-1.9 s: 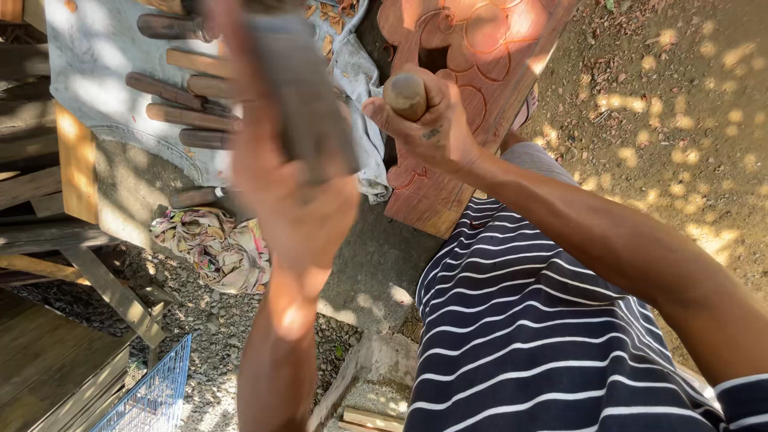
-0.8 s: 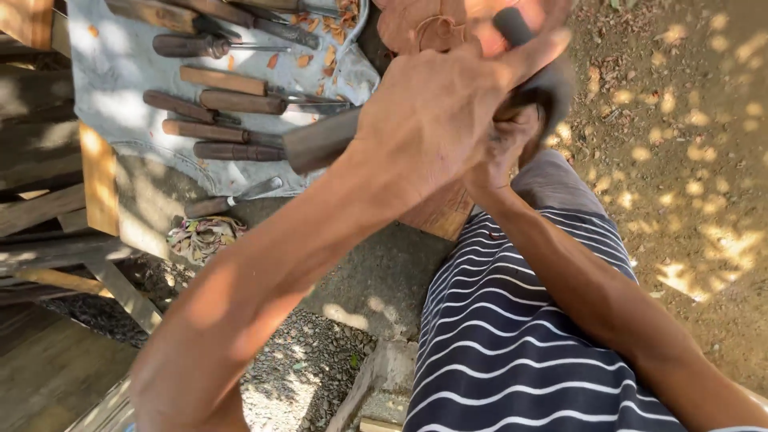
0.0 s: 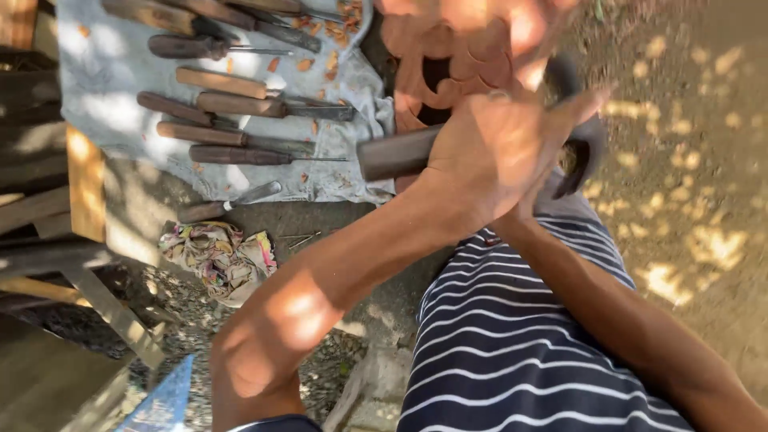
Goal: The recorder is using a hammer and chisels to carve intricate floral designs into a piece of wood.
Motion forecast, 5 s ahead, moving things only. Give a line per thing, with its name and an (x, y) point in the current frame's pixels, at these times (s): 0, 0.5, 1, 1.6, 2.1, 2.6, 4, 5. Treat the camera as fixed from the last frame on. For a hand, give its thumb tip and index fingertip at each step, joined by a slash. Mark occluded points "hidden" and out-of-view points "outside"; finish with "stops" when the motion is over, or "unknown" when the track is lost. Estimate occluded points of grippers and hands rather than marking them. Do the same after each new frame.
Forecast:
claw hammer: (540, 132) (291, 235) (230, 254) (196, 259) (196, 237) (228, 151) (321, 194) (418, 116)
wooden-handled carving chisel: hidden (351, 134) (339, 143) (357, 132) (355, 143) (348, 139) (398, 134) hidden
left hand: (532, 133)/(624, 63) (311, 250)/(256, 208) (260, 263)/(181, 230) (255, 262)/(119, 248) (225, 233)/(117, 211) (270, 185)/(255, 145) (327, 221)/(285, 149) (386, 145)/(386, 61)
right hand: (489, 173)/(487, 146) (323, 147)/(343, 146) (305, 156)/(334, 152) (330, 136)/(344, 141) (329, 148)/(342, 149) (323, 156)/(334, 145) (366, 146)/(391, 149) (394, 139)/(404, 130)

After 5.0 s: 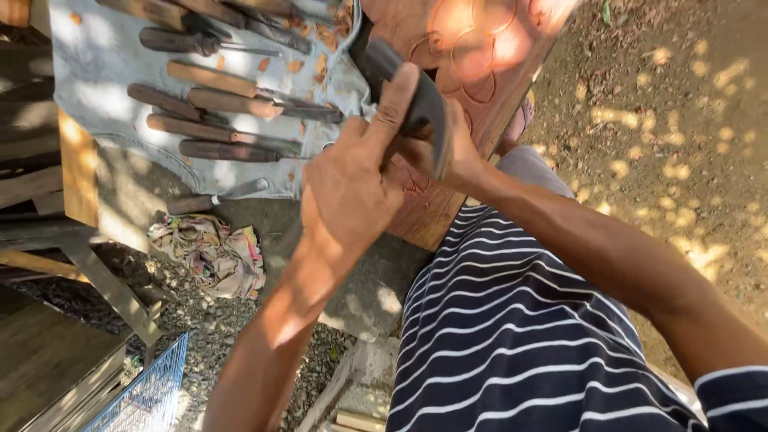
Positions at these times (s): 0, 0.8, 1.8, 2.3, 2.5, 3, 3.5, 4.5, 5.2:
claw hammer: (415, 108) (573, 22) (553, 140) (288, 214) (260, 224) (310, 165) (237, 163) (264, 276) (269, 275)
wooden-handled carving chisel: hidden hidden hidden (356, 132) (353, 129) (356, 136) (358, 142) (360, 192) (361, 182)
left hand: (382, 137)/(383, 50) (521, 85)/outside (521, 159)/(579, 96) (297, 228)/(241, 189) (273, 239)/(206, 199) (290, 186)/(274, 115) (301, 195)/(230, 140) (313, 268)/(292, 264) (321, 273)/(298, 266)
right hand: (390, 129)/(400, 119) (476, 139)/(491, 137) (422, 140)/(424, 120) (331, 158)/(331, 134) (333, 147)/(337, 136) (328, 154)/(339, 143) (347, 168)/(346, 151) (351, 222)/(326, 186) (357, 206)/(332, 165)

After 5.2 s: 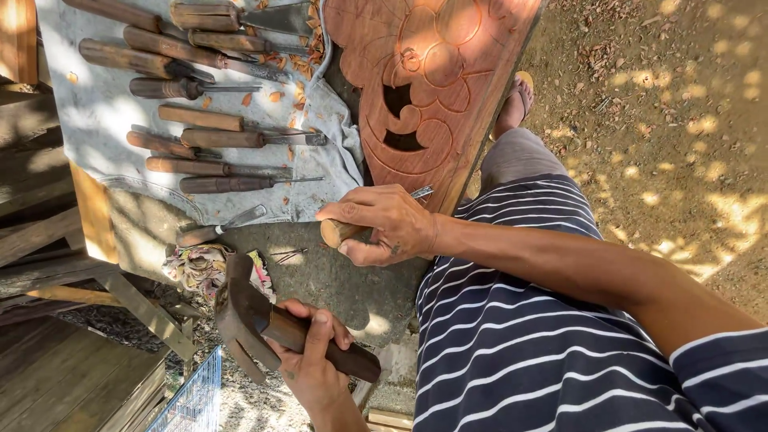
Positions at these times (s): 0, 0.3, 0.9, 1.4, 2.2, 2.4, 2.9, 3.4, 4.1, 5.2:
claw hammer: (274, 324) (277, 320) (277, 322) (298, 277) (339, 276) (309, 311) (370, 279) (374, 345) (398, 343) (451, 337)
wooden-handled carving chisel: (352, 226) (353, 225) (353, 228) (351, 225) (350, 235) (355, 242) (384, 237) (379, 261) (389, 273) (417, 265)
left hand: (323, 315)/(301, 310) (328, 312)/(304, 308) (332, 315)/(307, 311) (350, 272)/(331, 267) (358, 276)/(326, 276) (359, 288)/(348, 286) (387, 292)/(360, 291) (406, 302)/(392, 306) (432, 293)/(422, 296) (447, 291)/(438, 296)
right hand: (350, 248)/(322, 214) (353, 245)/(326, 211) (354, 248)/(326, 216) (353, 239)/(326, 212) (356, 249)/(334, 234) (356, 255)/(339, 246) (347, 264)/(357, 262) (356, 275)/(376, 271) (369, 291)/(401, 279) (402, 291)/(423, 262)

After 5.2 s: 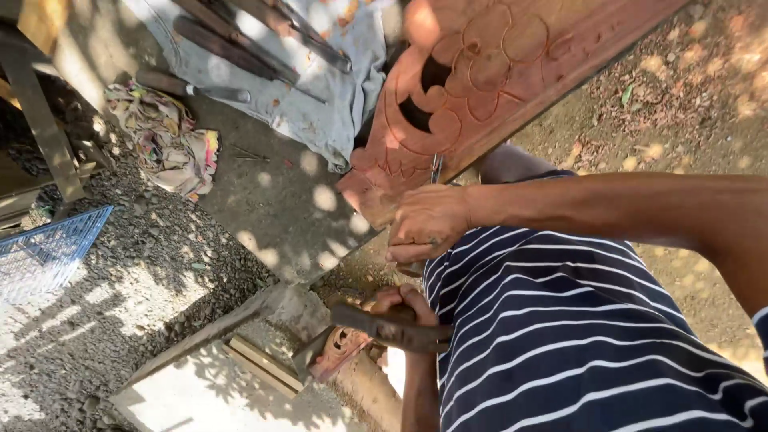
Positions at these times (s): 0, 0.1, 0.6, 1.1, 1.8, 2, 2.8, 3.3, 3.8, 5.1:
claw hammer: (390, 330) (412, 285) (363, 292) (326, 243) (301, 277) (301, 277) (301, 277) (301, 277) (301, 235) (262, 278)
wooden-handled carving chisel: (418, 246) (430, 222) (474, 279) (496, 180) outside (673, 312) outside (747, 145) outside (338, 149)
left hand: (412, 287)/(401, 287) (418, 279)/(404, 279) (383, 288)/(372, 290) (340, 266)/(313, 253) (385, 248)/(377, 205) (509, 281)/(526, 228) (703, 153)/(674, 106) (364, 241)/(345, 239) (317, 246)/(290, 237) (299, 251)/(278, 252)
right hand: (391, 261)/(421, 247) (400, 264)/(424, 252) (454, 276)/(479, 274) (480, 198)/(486, 166) outside (647, 299)/(653, 295) outside (721, 141)/(716, 128) outside (341, 196)/(312, 175)

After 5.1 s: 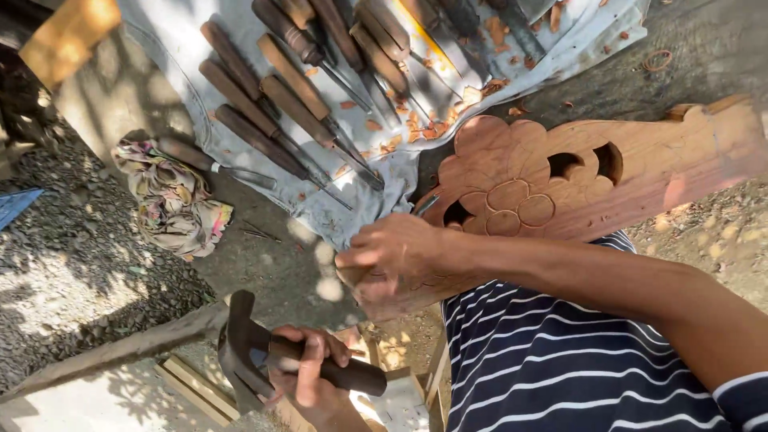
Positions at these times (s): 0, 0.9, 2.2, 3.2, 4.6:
claw hammer: (276, 356) (286, 297) (327, 260) (332, 248) (309, 263)
wooden-handled carving chisel: (372, 250) (351, 226) (355, 216) (359, 213) (352, 198)
left hand: (318, 339)/(298, 335) (332, 282)/(318, 274) (343, 277)/(319, 262) (329, 263)/(318, 247) (311, 241)/(299, 237)
right hand: (366, 294)/(343, 267) (350, 243)/(330, 216) (348, 234)/(332, 203) (349, 225)/(332, 197) (349, 212)/(333, 181)

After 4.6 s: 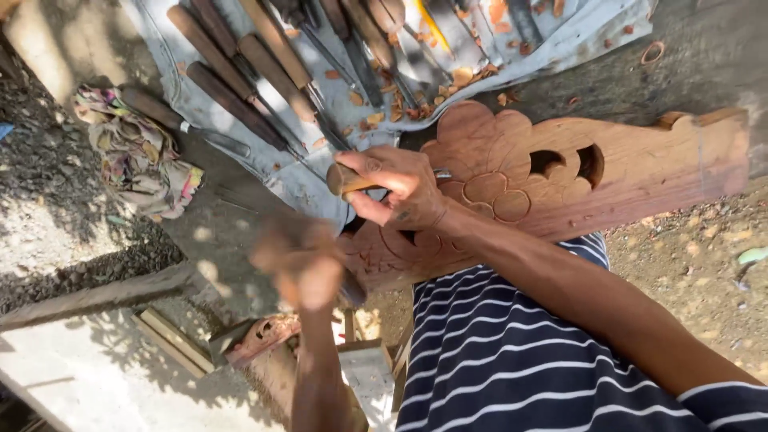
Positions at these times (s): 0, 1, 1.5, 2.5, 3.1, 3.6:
claw hammer: (300, 246) (299, 196) (186, 200) (237, 166) (287, 148) (328, 144)
wooden-handled carving chisel: (358, 180) (355, 157) (358, 156) (372, 142) (381, 136) (391, 138)
left hand: (306, 223)/(292, 217) (305, 234)/(260, 163) (274, 215)/(230, 178) (307, 211)/(257, 134) (324, 205)/(307, 131) (339, 207)/(312, 124)
right hand: (351, 194)/(339, 158) (347, 192)/(359, 180) (348, 189)/(363, 178) (359, 178)/(364, 163) (369, 171)/(377, 161) (369, 172)/(376, 158)

